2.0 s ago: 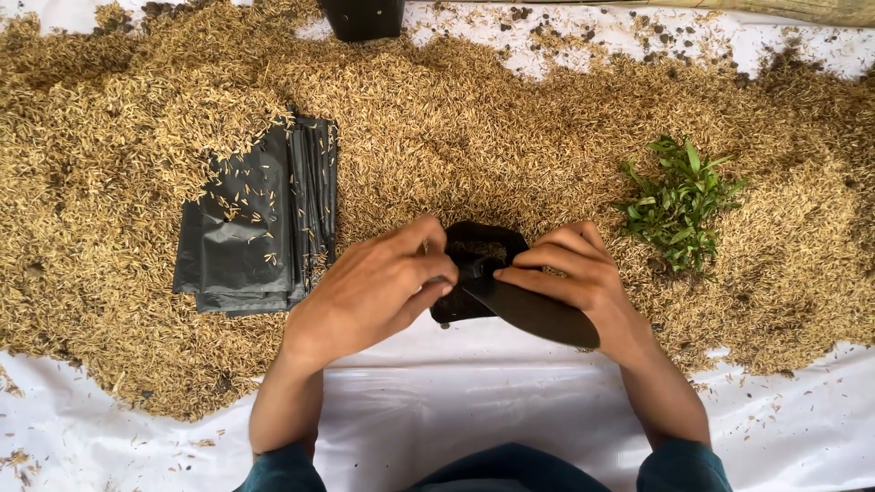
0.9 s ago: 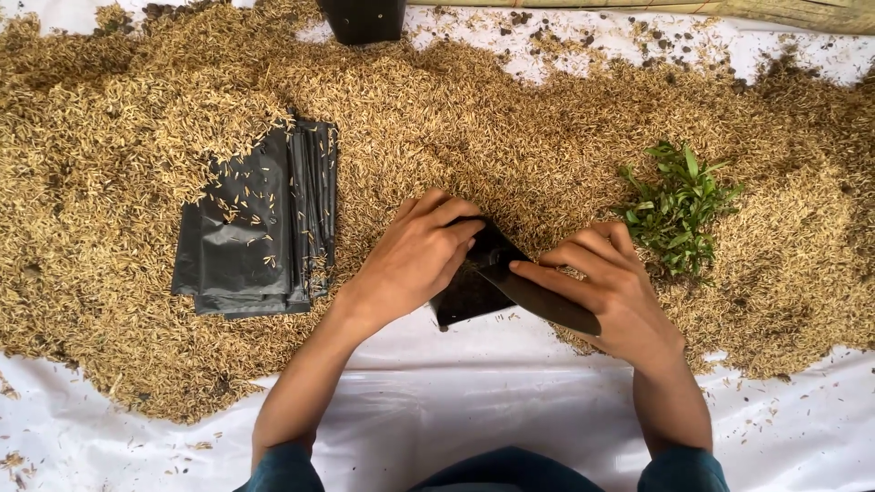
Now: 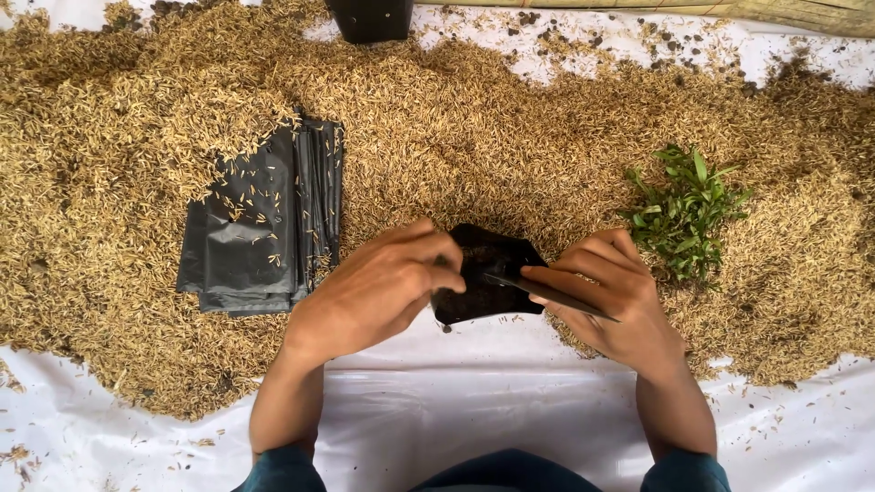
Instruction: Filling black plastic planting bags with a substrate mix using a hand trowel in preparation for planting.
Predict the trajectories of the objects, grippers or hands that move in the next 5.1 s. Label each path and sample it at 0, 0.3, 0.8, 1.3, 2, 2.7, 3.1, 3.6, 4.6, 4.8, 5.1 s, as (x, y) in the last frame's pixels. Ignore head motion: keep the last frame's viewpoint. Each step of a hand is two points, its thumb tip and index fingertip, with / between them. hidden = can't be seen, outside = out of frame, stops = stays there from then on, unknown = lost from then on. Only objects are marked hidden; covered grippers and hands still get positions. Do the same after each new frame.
black hand trowel: (530, 287) (527, 298) (532, 328) (548, 341) (550, 322) (543, 316) (542, 309) (524, 314) (514, 328) (514, 333) (526, 350)
left hand: (425, 291)/(453, 289) (433, 338)/(456, 335) (432, 324)/(455, 328) (446, 343)/(469, 345) (434, 306)/(452, 300) (481, 269)/(491, 246) (476, 268)/(488, 238) (429, 256)/(452, 237) (447, 295)/(438, 287) (428, 310)/(440, 305) (439, 330)/(447, 329)
right hand: (536, 293)/(533, 281) (524, 298)/(518, 287) (529, 324)/(523, 316) (548, 348)/(531, 321) (551, 317)/(540, 297) (550, 310)/(538, 288) (546, 302)/(541, 286) (530, 308)/(519, 291) (513, 315)/(500, 303) (512, 319)/(500, 309) (529, 340)/(517, 330)

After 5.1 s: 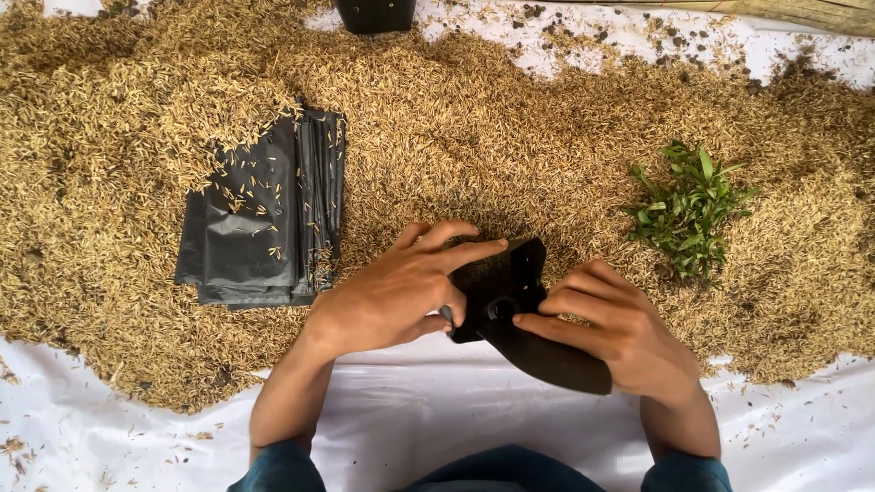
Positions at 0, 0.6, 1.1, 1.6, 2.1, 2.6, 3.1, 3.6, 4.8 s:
black hand trowel: (529, 348) (537, 326) (525, 318) (522, 329) (553, 331) (541, 325) (540, 313) (538, 317) (665, 176)
left hand: (440, 327)/(448, 327) (453, 344)/(462, 338) (463, 353)/(467, 256) (450, 345)/(462, 269) (445, 342)/(446, 331) (461, 359)/(477, 247) (466, 341)/(465, 272) (445, 337)/(449, 331) (435, 284)/(438, 286)
right hand: (532, 338)/(520, 328) (548, 326)/(535, 314) (529, 322)/(523, 302) (524, 324)/(515, 307) (557, 329)/(548, 309) (547, 320)/(537, 299) (544, 311)/(542, 289) (554, 321)/(539, 298) (633, 232)/(657, 158)

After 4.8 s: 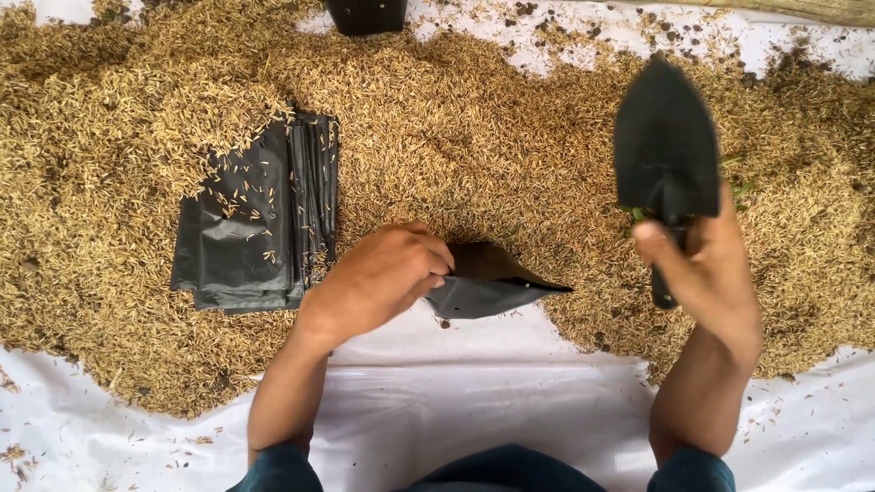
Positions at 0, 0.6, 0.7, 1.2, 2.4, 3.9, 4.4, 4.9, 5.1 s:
black hand trowel: (666, 171) (558, 327) (553, 320) (464, 268) (524, 298) (544, 192) (543, 165) (584, 153) (606, 173)
open black plastic planting bag: (489, 280) (409, 272) (402, 268) (405, 289) (402, 301) (492, 276) (491, 268) (492, 274) (485, 266)
left hand: (434, 282)/(438, 284) (329, 274)/(343, 256) (323, 276)/(341, 254) (331, 290)/(354, 264) (318, 307)/(346, 284) (455, 258)/(474, 252) (460, 326)/(463, 291) (501, 284)/(497, 213) (478, 316)/(449, 163)
right hand: (634, 228)/(658, 153) (593, 349)/(600, 329) (574, 348)/(587, 332) (474, 277)/(480, 276) (547, 318)/(552, 308) (532, 278)/(539, 228) (538, 233)/(548, 195) (580, 204)/(591, 181) (607, 215)/(623, 197)

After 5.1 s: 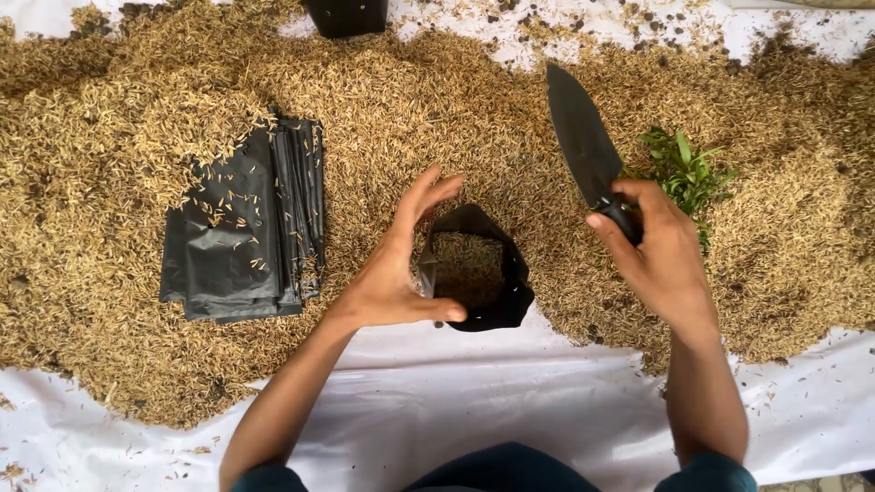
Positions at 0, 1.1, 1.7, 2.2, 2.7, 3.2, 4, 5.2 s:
black hand trowel: (596, 171) (602, 162) (610, 147) (579, 188) (578, 178) (623, 106) (549, 126) (584, 68)
open black plastic planting bag: (476, 269) (483, 238) (486, 245) (486, 247) (487, 244) (487, 241) (491, 243) (491, 247)
left hand: (470, 319)/(436, 167) (476, 296)/(422, 218) (480, 302)/(424, 216) (483, 300)/(425, 214) (481, 300)/(423, 213) (482, 299)/(424, 213) (483, 297)/(428, 206) (481, 303)/(426, 215)
right hand: (599, 213)/(614, 194) (621, 182)/(634, 159) (631, 145)/(633, 138) (607, 179)/(603, 167) (610, 160)/(609, 144) (647, 91)/(655, 82) (569, 120)/(567, 115) (614, 51)/(613, 51)

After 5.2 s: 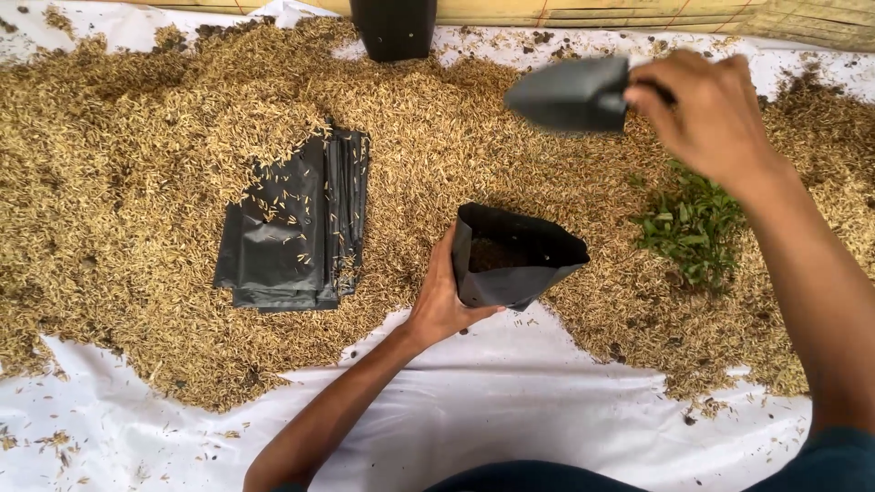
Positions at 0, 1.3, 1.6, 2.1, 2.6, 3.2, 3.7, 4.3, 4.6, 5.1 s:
black hand trowel: (604, 96) (603, 73) (661, 40) (572, 92) (618, 87) (626, 53) (534, 88) (578, 80) (600, 104) (614, 111)
right hand: (631, 81)/(631, 82) (647, 73)/(620, 57) (695, 58)/(688, 32) (598, 99)/(578, 94) (658, 98)/(636, 76) (669, 67)/(656, 39) (561, 101)/(541, 88) (617, 93)/(603, 81) (633, 117)/(619, 88) (648, 114)/(640, 101)

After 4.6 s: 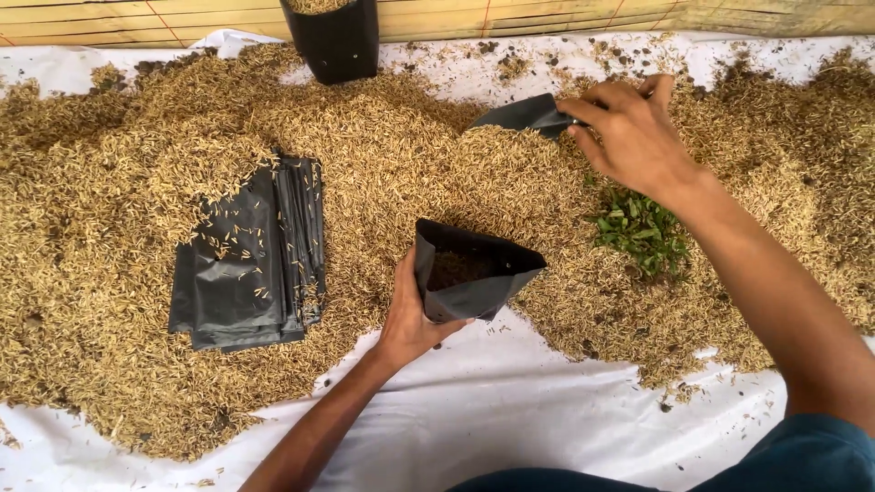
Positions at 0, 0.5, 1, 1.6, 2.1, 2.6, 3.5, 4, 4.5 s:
black hand trowel: (544, 118) (559, 122) (525, 208) (536, 219) (655, 135) (555, 153) (535, 223) (546, 232) (615, 245)
open black plastic planting bag: (473, 271) (477, 270) (472, 275) (472, 282) (478, 281) (482, 283) (480, 282) (468, 289) (478, 296)
left hand: (469, 321)/(416, 246) (473, 320)/(422, 243) (471, 323)/(419, 244) (473, 334)/(410, 247) (472, 322)/(418, 257) (475, 327)/(428, 257) (478, 334)/(414, 251) (432, 326)/(405, 236) (462, 261)/(465, 260)
right hand: (576, 127)/(559, 101) (590, 123)/(582, 110) (553, 205)/(543, 186) (559, 205)/(552, 183) (695, 114)/(700, 101) (580, 152)/(575, 144) (571, 210)/(555, 198) (583, 211)/(580, 200) (597, 245)/(595, 221)

